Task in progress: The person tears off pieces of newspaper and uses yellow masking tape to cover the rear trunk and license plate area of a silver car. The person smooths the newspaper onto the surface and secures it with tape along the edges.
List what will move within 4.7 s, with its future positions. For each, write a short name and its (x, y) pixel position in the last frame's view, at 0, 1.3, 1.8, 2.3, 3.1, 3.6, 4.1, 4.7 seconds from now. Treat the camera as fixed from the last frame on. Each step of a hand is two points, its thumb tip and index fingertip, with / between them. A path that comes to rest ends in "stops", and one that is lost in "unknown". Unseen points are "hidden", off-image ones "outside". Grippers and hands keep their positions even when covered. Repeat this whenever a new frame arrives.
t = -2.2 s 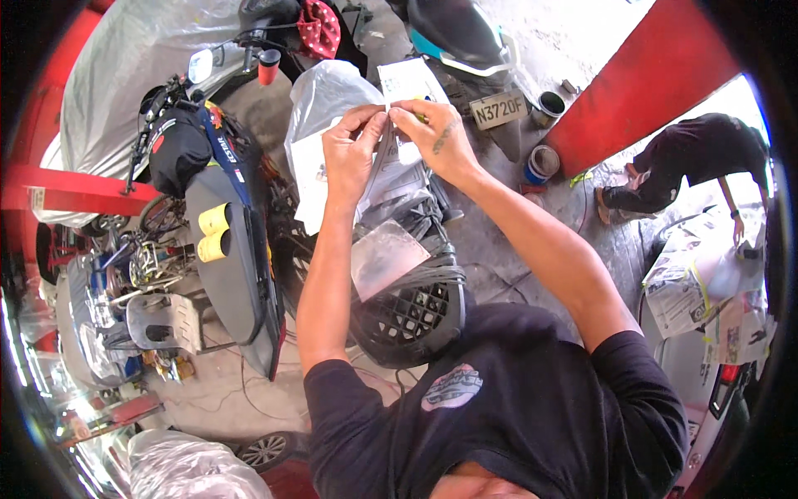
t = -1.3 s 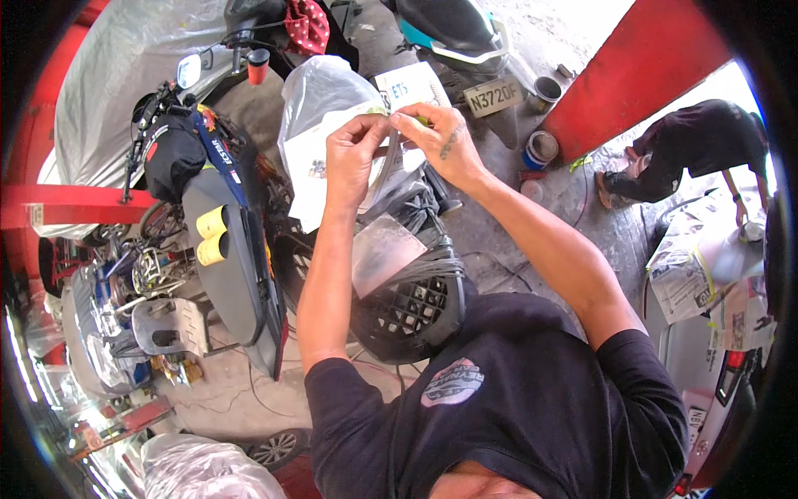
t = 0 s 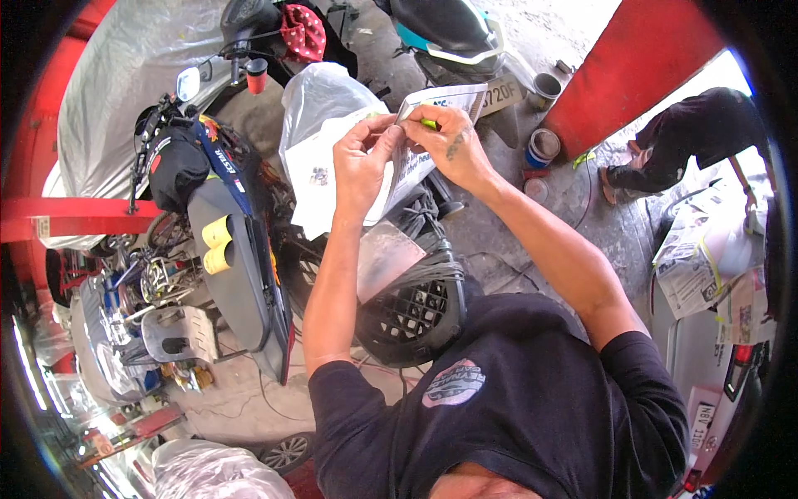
yellow masking tape roll: (429, 124) (421, 141) (375, 110) (567, 148) (746, 261) (710, 341) (696, 330) (657, 349)
newspaper sheet with Golf & Leisure and On the Road pages: (415, 150) (173, 205) (198, 227) (268, 84) (715, 239) (726, 318) (659, 349) (647, 332)
newspaper sheet with food photos: (318, 168) (363, 141) (352, 161) (381, 146) stops
left hand: (398, 130)/(397, 120) (46, 222)/(51, 218) (73, 200)/(76, 185) unknown
right hand: (408, 127)/(408, 131) (416, 167)/(420, 161) (358, 141)/(360, 123) outside (746, 243)/(744, 237) (699, 333)/(712, 323) (691, 328)/(689, 315) (664, 337)/(661, 327)

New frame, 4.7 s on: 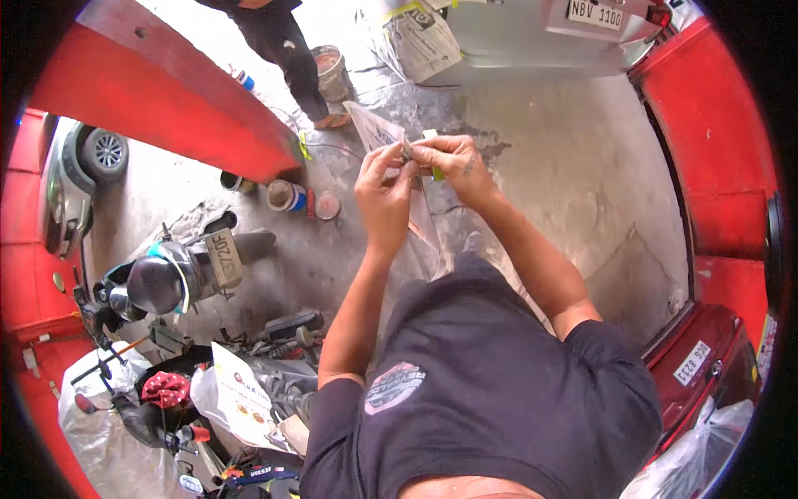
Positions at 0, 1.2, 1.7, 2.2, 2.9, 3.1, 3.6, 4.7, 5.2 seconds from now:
yellow masking tape roll: (435, 155) (608, 92) hidden hidden hidden hidden outside outside outside
newspaper sheet with Golf & Leisure and On the Road pages: (405, 181) (526, 92) (533, 54) (522, 18) (508, 14) (506, 14) (495, 14) stops
left hand: (412, 163)/(402, 143) (421, 77)/(423, 82) (397, 20)/(400, 21) outside outside outside outside (471, 76)/(469, 81) (478, 84)/(478, 86)
right hand: (416, 149)/(406, 150) (603, 79)/(599, 81) (622, 18)/(619, 17) (611, 13)/(609, 12) (599, 5)/(598, 9) (602, 2)/(600, 5) outside outside outside

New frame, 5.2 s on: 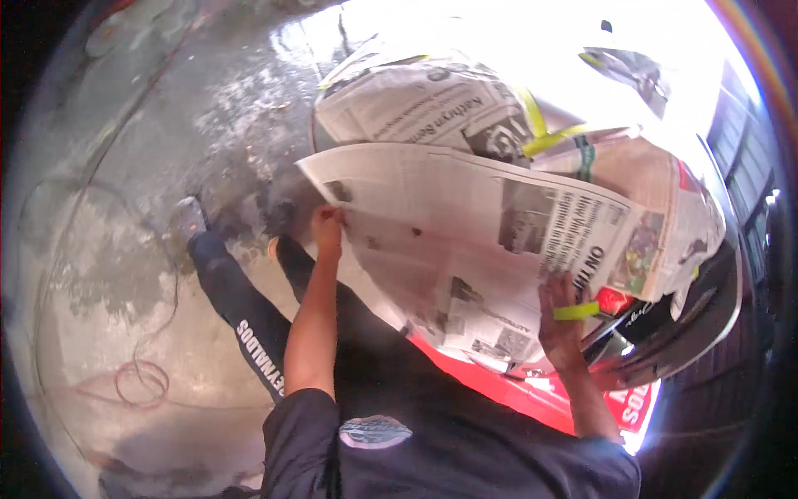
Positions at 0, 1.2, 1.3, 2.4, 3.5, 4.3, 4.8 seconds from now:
yellow masking tape roll: (576, 311) (551, 288) (552, 283) (547, 261) (470, 334) (439, 331) (418, 322)
newspaper sheet with Golf & Leisure and On the Road pages: (471, 243) (458, 251) (456, 250) (453, 232) (426, 238) stops
left hand: (342, 209)/(339, 210) (406, 207)/(354, 170) (403, 205)/(354, 168) (384, 176)/(338, 156) (452, 354)/(444, 329) (442, 356)/(441, 351) (411, 357)/(404, 340)
right hand: (541, 312)/(543, 287) (535, 290)/(528, 269) (538, 286)/(529, 266) (527, 285)/(521, 257) (503, 339)/(522, 319) (475, 302)/(479, 294) (484, 282)/(470, 276)

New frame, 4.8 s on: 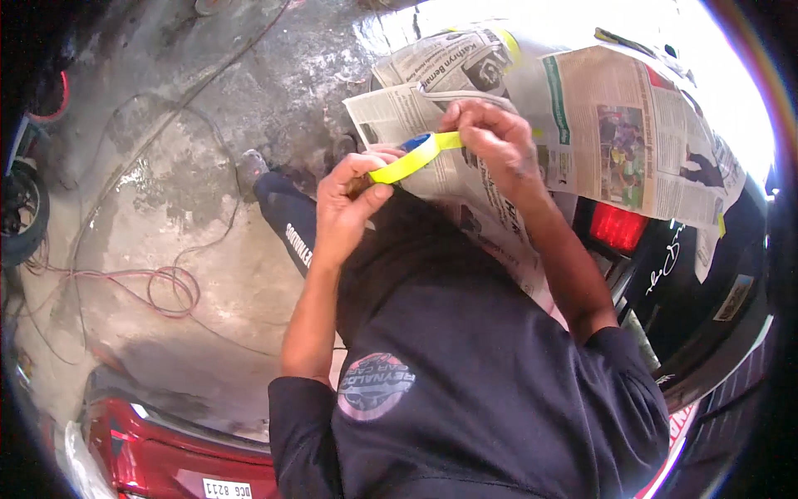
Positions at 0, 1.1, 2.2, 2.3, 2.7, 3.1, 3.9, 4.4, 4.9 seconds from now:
yellow masking tape roll: (404, 157) (424, 128) (547, 126) (554, 126) (580, 119) (580, 116) (563, 105) (575, 99) (576, 95)
newspaper sheet with Golf & Leisure and On the Road pages: (451, 177) (451, 177) (450, 160) (454, 160) (475, 174) (482, 172) stops
short strip of yellow tape: (449, 140) (411, 135) (468, 97) (474, 94) (515, 85) (520, 62) (525, 57) (495, 58) (513, 70)
left hand: (395, 192)/(391, 170) (420, 142)/(409, 124) (496, 133)/(461, 96) (500, 131)/(467, 93) (511, 120)/(501, 79) (523, 96)/(520, 55) (538, 85)/(523, 51) (506, 71)/(499, 59) (502, 68)/(514, 77)
right hand: (461, 137)/(451, 134) (446, 140)/(436, 136) (489, 168)/(512, 117) (503, 157)/(521, 116) (550, 124)/(555, 118) (556, 123)/(559, 121) (538, 135)/(525, 110) (552, 127)/(546, 94) (553, 123)/(549, 100)

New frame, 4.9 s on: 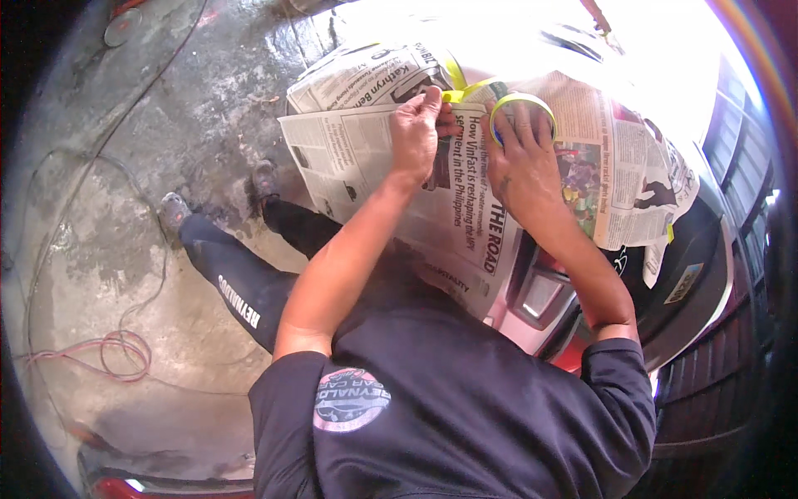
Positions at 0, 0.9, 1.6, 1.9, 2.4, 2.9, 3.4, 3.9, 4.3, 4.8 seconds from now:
yellow masking tape roll: (522, 121) (513, 112) (512, 108) (514, 108) (356, 188) (302, 189) (291, 195) (276, 201) (273, 199) (288, 192)
short strip of yellow tape: (451, 96) (459, 95) (461, 97) (468, 95) (463, 100) stops
left hand: (437, 93)/(450, 99) (466, 99)/(457, 102) (454, 91)/(436, 93) (457, 98)/(440, 87) (353, 208)/(349, 186) (320, 219)/(317, 203) (292, 221)/(293, 210) (299, 217)/(294, 204) (295, 213)/(289, 199) (265, 200)/(267, 181)
right hand: (496, 153)/(492, 127) (488, 144)/(482, 123) (488, 145)/(483, 128) (495, 148)/(470, 118) (386, 185)/(368, 152) (344, 183)/(340, 172) (320, 188)/(313, 174) (305, 203)/(302, 194) (301, 195)/(300, 191) (307, 196)/(299, 189)

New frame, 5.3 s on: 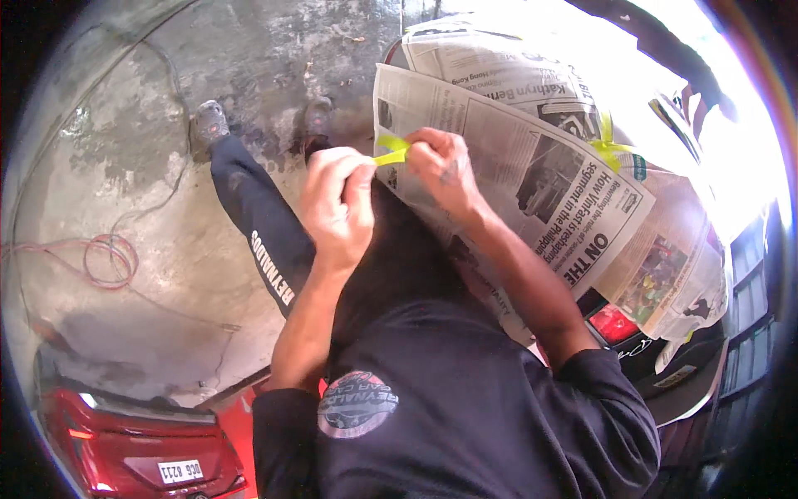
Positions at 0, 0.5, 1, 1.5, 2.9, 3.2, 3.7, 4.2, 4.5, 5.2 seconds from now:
yellow masking tape roll: (399, 148) (429, 155) (428, 151) (428, 153) (411, 132) (404, 150) (407, 151) (435, 143) (447, 128) (577, 128)
short strip of yellow tape: (388, 158) (408, 82) (400, 71) (400, 70) (403, 66) (403, 66) (403, 66) (403, 66) (403, 66) hidden
left hand: (349, 159)/(350, 158) (406, 84)/(407, 84) (399, 66)/(395, 73) (402, 70)/(392, 71) (416, 160)/(412, 143) (416, 180)/(416, 165) (421, 177)/(421, 163) (412, 142)/(410, 128) (406, 104)/(404, 106) (403, 71)/(405, 69)
right hand: (424, 147)/(410, 148) (429, 125)/(446, 91) (428, 123)/(446, 94) (430, 127)/(444, 103) (445, 149)/(446, 140) (434, 166)/(438, 161) (443, 159)/(450, 156) (452, 159)/(447, 145) (454, 148)/(450, 126) (574, 150)/(567, 128)

